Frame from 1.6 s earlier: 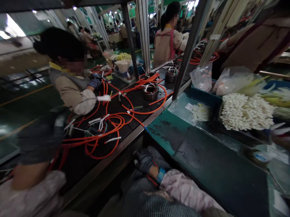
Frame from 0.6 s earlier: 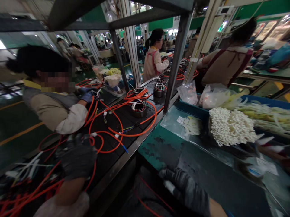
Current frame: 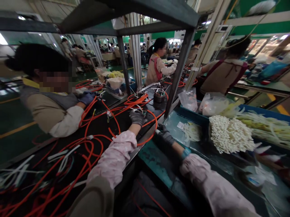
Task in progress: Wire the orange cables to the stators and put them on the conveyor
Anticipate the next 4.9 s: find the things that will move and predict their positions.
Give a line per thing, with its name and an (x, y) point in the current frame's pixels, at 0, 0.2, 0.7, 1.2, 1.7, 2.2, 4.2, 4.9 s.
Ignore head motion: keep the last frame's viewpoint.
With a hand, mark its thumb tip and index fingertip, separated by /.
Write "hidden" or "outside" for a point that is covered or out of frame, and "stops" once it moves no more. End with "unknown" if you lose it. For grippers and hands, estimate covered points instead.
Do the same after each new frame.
stator with orange cable: (138, 115) (136, 120) (155, 136) (176, 158) (183, 158) (178, 153) (178, 157) (176, 155)
left hand: (149, 119)/(144, 114) (146, 123)/(143, 118) (160, 137)/(159, 134) (180, 173)/(181, 169) (196, 180)/(200, 168) (191, 168)/(196, 162) (168, 157)/(167, 158) (184, 135)/(187, 135)

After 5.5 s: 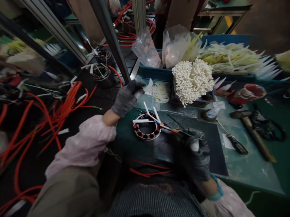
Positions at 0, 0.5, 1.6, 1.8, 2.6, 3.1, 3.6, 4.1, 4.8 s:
stator with orange cable: (147, 127) (149, 126) (145, 125) (147, 138) (148, 140) (154, 138) (160, 136) (163, 134) (161, 129)
left hand: (143, 92)/(145, 88) (145, 134)/(148, 134) (144, 134)/(152, 115) (144, 152)/(149, 123) unknown

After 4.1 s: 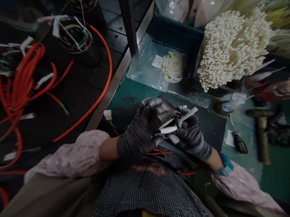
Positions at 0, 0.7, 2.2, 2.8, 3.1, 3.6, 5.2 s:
stator with orange cable: (167, 120) (165, 114) (154, 103) (153, 104) (152, 103) (152, 104) (151, 109)
left hand: (164, 134)/(174, 115) (163, 126)/(172, 101) (156, 119)/(154, 117) (158, 118)/(158, 115) (158, 118)/(157, 116) (156, 118)/(156, 114) (134, 113)/(142, 118)
right hand: (169, 133)/(173, 118) (164, 124)/(170, 104) (208, 122)/(205, 118) (160, 108)/(158, 107) (159, 104)/(154, 105) (161, 110)/(158, 108) (157, 101)/(153, 83)

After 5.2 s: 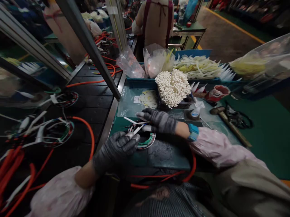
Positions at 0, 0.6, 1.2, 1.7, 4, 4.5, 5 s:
stator with orange cable: (142, 135) (142, 134) (144, 130) (143, 130) (140, 131) (142, 130) (145, 144)
small glue bottle with nozzle: (195, 113) (195, 113) (195, 113) (195, 113) (194, 114) (206, 111) (162, 160)
thin white cable tie: hidden hidden (152, 145) (152, 150) (145, 149) (145, 146) (156, 172)
left hand: (130, 143)/(138, 145) (142, 143)/(138, 141) (147, 143)/(142, 140) (146, 142)/(143, 140) unknown
right hand: (145, 127)/(138, 115) (186, 97)/(189, 96) (166, 139)/(173, 139) (158, 166)/(154, 166) (195, 110)/(201, 110) (197, 114)/(200, 114) (161, 163)/(155, 153)

